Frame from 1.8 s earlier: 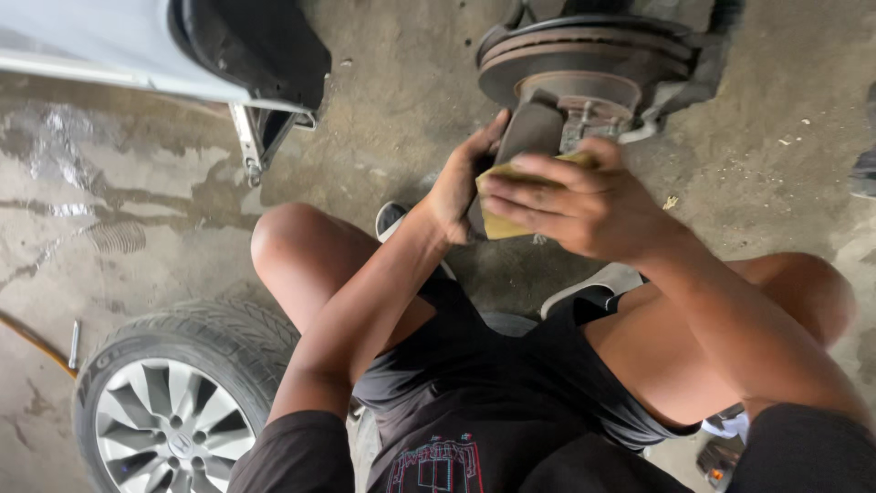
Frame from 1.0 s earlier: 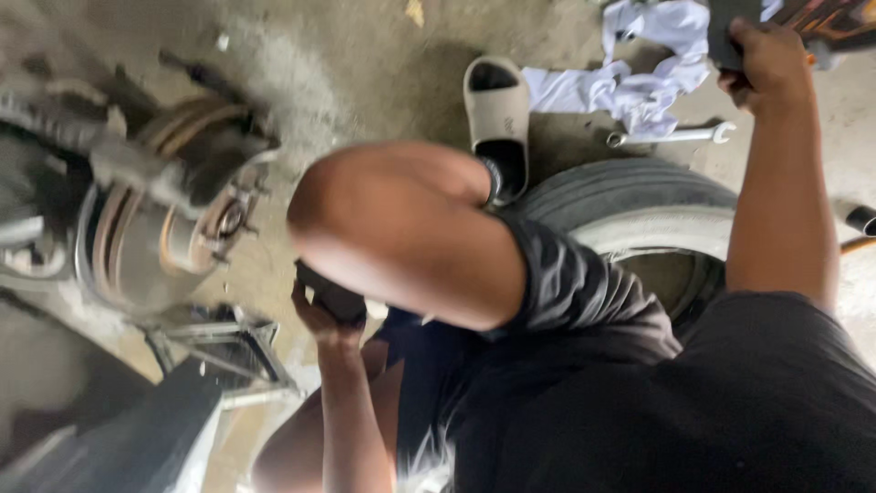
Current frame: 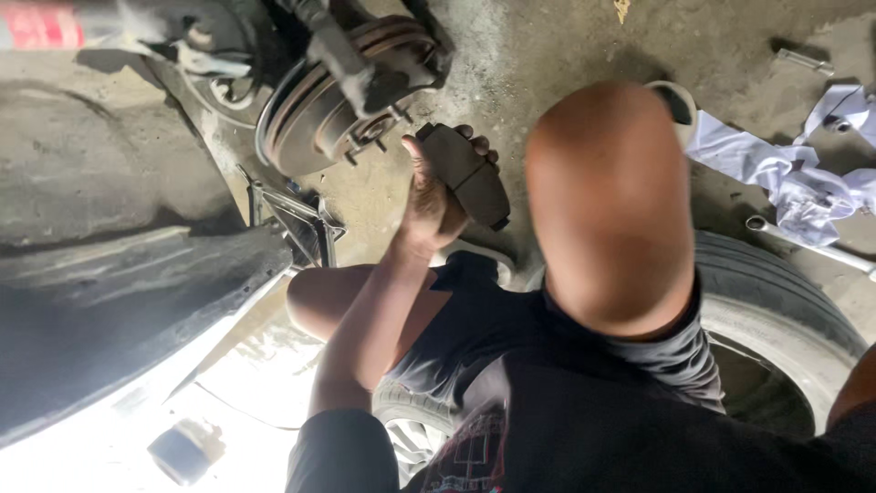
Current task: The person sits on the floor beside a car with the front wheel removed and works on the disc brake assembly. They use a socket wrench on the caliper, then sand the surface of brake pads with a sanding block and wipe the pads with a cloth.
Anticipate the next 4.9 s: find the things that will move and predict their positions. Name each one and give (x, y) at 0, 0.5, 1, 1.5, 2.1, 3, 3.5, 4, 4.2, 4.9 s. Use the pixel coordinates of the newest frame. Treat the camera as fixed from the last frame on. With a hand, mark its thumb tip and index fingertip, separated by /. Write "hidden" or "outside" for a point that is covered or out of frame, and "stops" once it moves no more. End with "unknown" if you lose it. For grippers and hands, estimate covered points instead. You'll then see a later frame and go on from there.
dark grey brake pad: (464, 175) (335, 202) (275, 189) (271, 183) (273, 178) (269, 185) (288, 181) (290, 196) (264, 249) (245, 266)
white wiping cloth: hidden (420, 209) (338, 160) (371, 129) (346, 145) (368, 136) (417, 146) (404, 170) (397, 95) (363, 218)
left hand: (400, 151)/(467, 139) (239, 213)/(286, 150) (213, 232)/(226, 166) (211, 219)/(239, 172) (207, 215)/(228, 162) (203, 222)/(222, 169) (221, 201)/(228, 167) (239, 227)/(258, 178) (211, 257)/(212, 251) (209, 283)/(164, 269)
right hand: (541, 199)/(554, 175) (413, 172)/(418, 152) (337, 174)/(341, 129) (356, 114)/(367, 106) (342, 136)/(313, 106) (354, 122)/(345, 99) (400, 112)/(406, 109) (386, 122)/(389, 110) (364, 81)/(372, 85) (365, 224)/(355, 207)

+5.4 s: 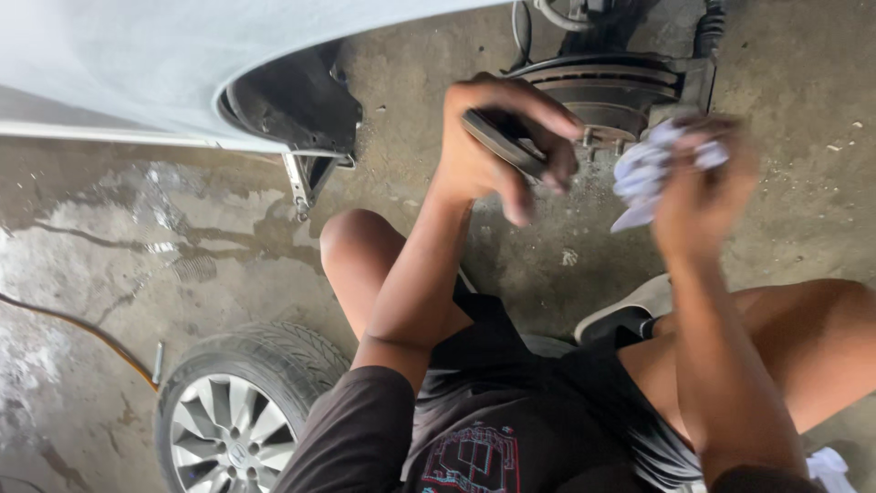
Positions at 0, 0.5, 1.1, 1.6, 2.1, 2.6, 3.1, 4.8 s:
dark grey brake pad: (509, 145) (553, 170) (588, 190) (580, 213) (573, 204) (619, 173) (651, 182) (626, 203)
white wiping cloth: (654, 167) (592, 162) (661, 149) (826, 189) hidden hidden hidden hidden
left hand: (517, 215)/(564, 122) (617, 222)/(622, 183) (614, 246)/(608, 190) (555, 160)/(625, 187) (531, 137)/(595, 163) (571, 163)/(595, 144) (609, 186)/(616, 165) (614, 204)/(608, 197)
right hand: (662, 148)/(656, 145) (621, 170)/(635, 178) (664, 160)/(672, 147) outside/(859, 140) (794, 335)/(834, 324) (623, 186)/(628, 169) (670, 183)/(666, 169) (659, 200)/(656, 180)

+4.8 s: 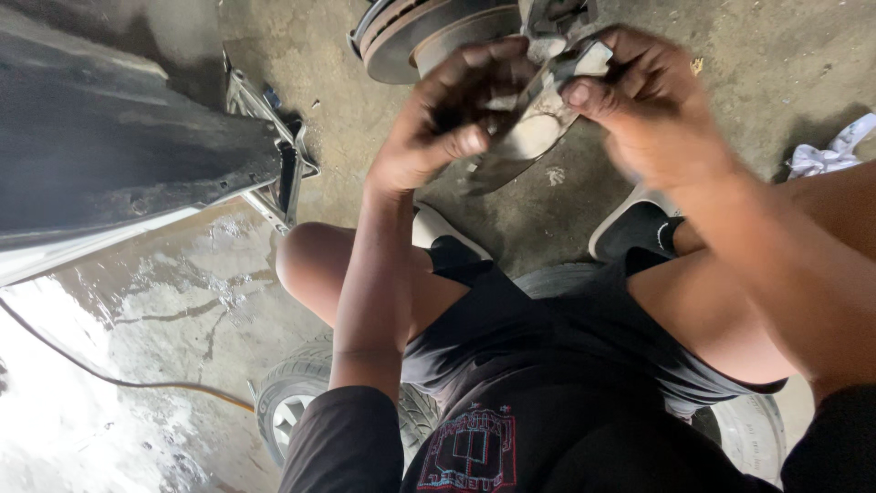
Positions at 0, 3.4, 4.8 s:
dark grey brake pad: (534, 120) (580, 30) (606, 201)
left hand: (512, 131)/(515, 121) (574, 108)/(529, 60) (606, 245)/(616, 202)
right hand: (569, 101)/(560, 77) (595, 78)/(617, 66) (859, 266)/outside

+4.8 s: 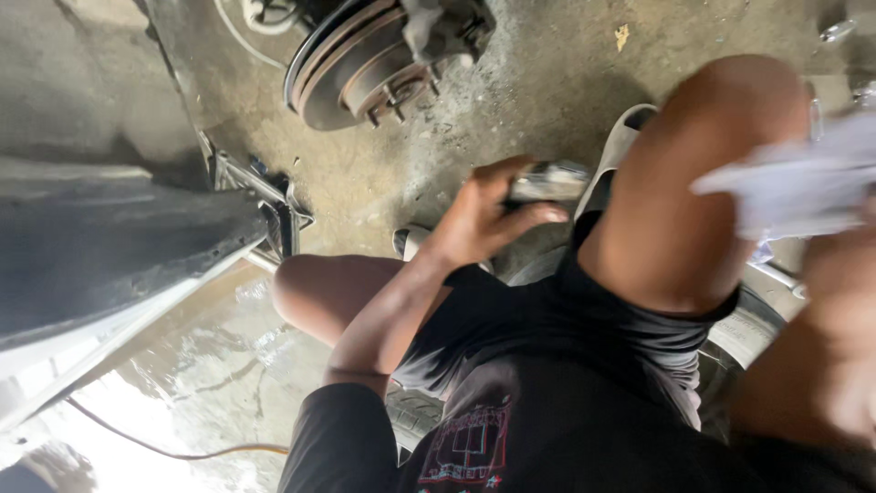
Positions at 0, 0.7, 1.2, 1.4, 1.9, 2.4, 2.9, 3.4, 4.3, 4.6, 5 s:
dark grey brake pad: (547, 182) (447, 184) (437, 188) (438, 189) (445, 193) (440, 184) (438, 182) (431, 181) (428, 176) (423, 176) (419, 173)
white wiping cloth: (801, 185) (482, 77) (486, 69) (491, 71) (519, 61) (616, 35) (519, 50) (562, 34) (455, 69) (466, 77) (473, 73)
left hand: (559, 222)/(557, 181) (467, 195)/(457, 172) (457, 198)/(450, 180) (460, 197)/(451, 179) (463, 202)/(454, 180) (458, 191)/(451, 176) (456, 187)/(451, 175) (449, 182)/(446, 171) (447, 178)/(442, 167) (441, 176)/(440, 166) (430, 173)/(433, 163)
right hand: (785, 183)/(833, 147) (497, 27)/(479, 21) (481, 19)/(469, 33) (491, 20)/(470, 34) (513, 19)/(498, 26) outside (514, 2)/(503, 18) outside (472, 30)/(470, 46) (497, 28)/(484, 30) (518, 23)/(492, 26)

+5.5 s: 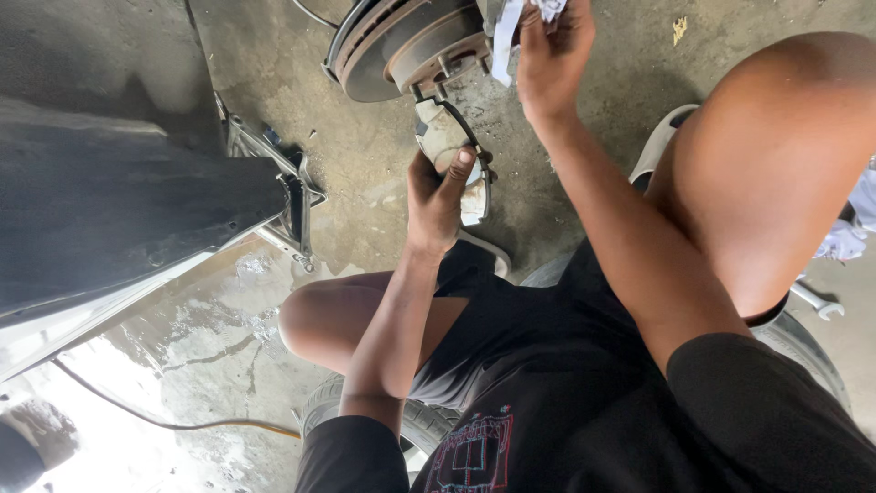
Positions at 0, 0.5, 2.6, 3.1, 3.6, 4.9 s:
dark grey brake pad: (453, 156) (451, 159) (465, 135) (544, 26) outside (504, 16)
left hand: (469, 151)/(471, 144) (465, 153)/(466, 145) (458, 133)/(468, 117) (543, 53)/(538, 40) (452, 65)/(458, 66) (498, 38)/(459, 22)
right hand: (523, 8)/outside outside outside (581, 80)/(588, 5) outside (525, 4)/(527, 3)

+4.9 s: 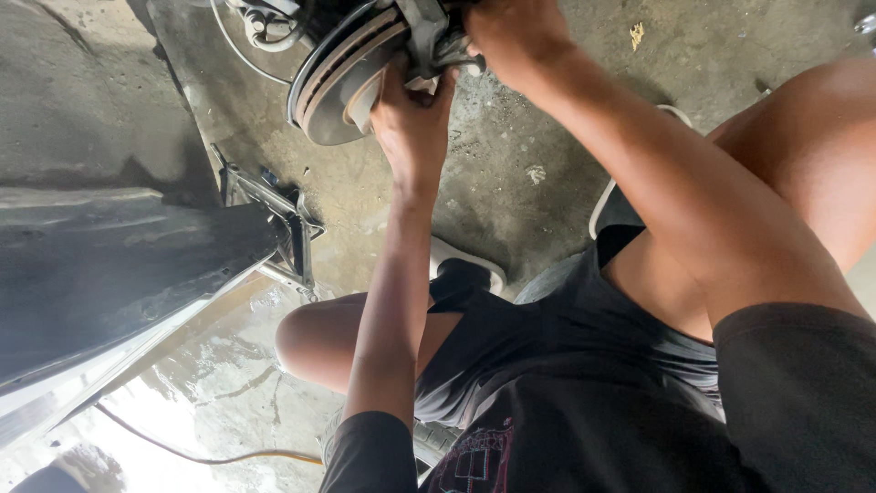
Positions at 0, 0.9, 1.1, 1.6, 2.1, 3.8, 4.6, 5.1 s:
left hand: (454, 71)/(416, 61) (452, 54)/(430, 64) (448, 53)/(422, 55) (448, 50)/(421, 48) (440, 70)/(400, 57) outside outside outside
right hand: (480, 34)/(483, 33) (480, 28)/(476, 21) (483, 12)/(481, 22) (478, 30)/(478, 29) (466, 61)/(461, 12) outside outside unknown

